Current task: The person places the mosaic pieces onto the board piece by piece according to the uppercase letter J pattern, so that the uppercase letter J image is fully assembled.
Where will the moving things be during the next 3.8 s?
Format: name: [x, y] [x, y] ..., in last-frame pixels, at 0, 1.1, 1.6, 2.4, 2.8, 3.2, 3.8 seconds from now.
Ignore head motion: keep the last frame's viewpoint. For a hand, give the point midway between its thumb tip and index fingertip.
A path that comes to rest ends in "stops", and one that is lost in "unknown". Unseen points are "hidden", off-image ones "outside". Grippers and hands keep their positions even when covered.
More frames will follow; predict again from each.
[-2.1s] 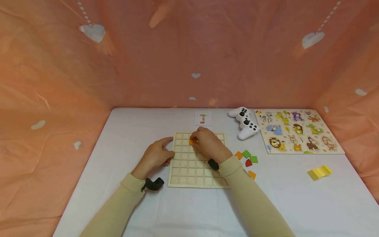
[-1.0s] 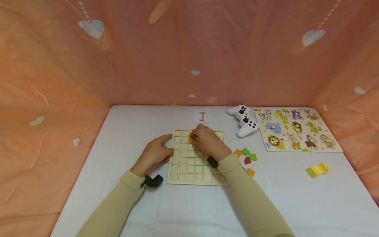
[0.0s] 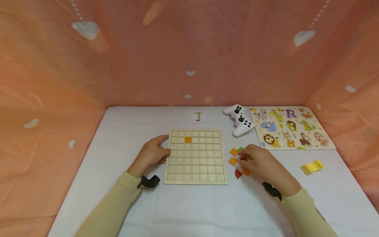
orange square mosaic tile: [246, 172] [246, 170] [232, 158] [201, 139] stops
right hand: [236, 160] [244, 173] [231, 159] [201, 140] stops

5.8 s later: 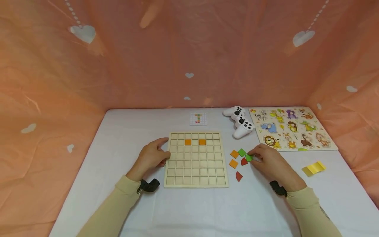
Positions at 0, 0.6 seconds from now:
green square mosaic tile: [249, 158] [239, 151]
right hand: [247, 160] [239, 153]

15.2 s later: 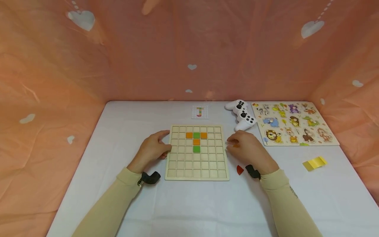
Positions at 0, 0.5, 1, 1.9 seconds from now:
right hand: [226, 145] [234, 149] [235, 147] [232, 148]

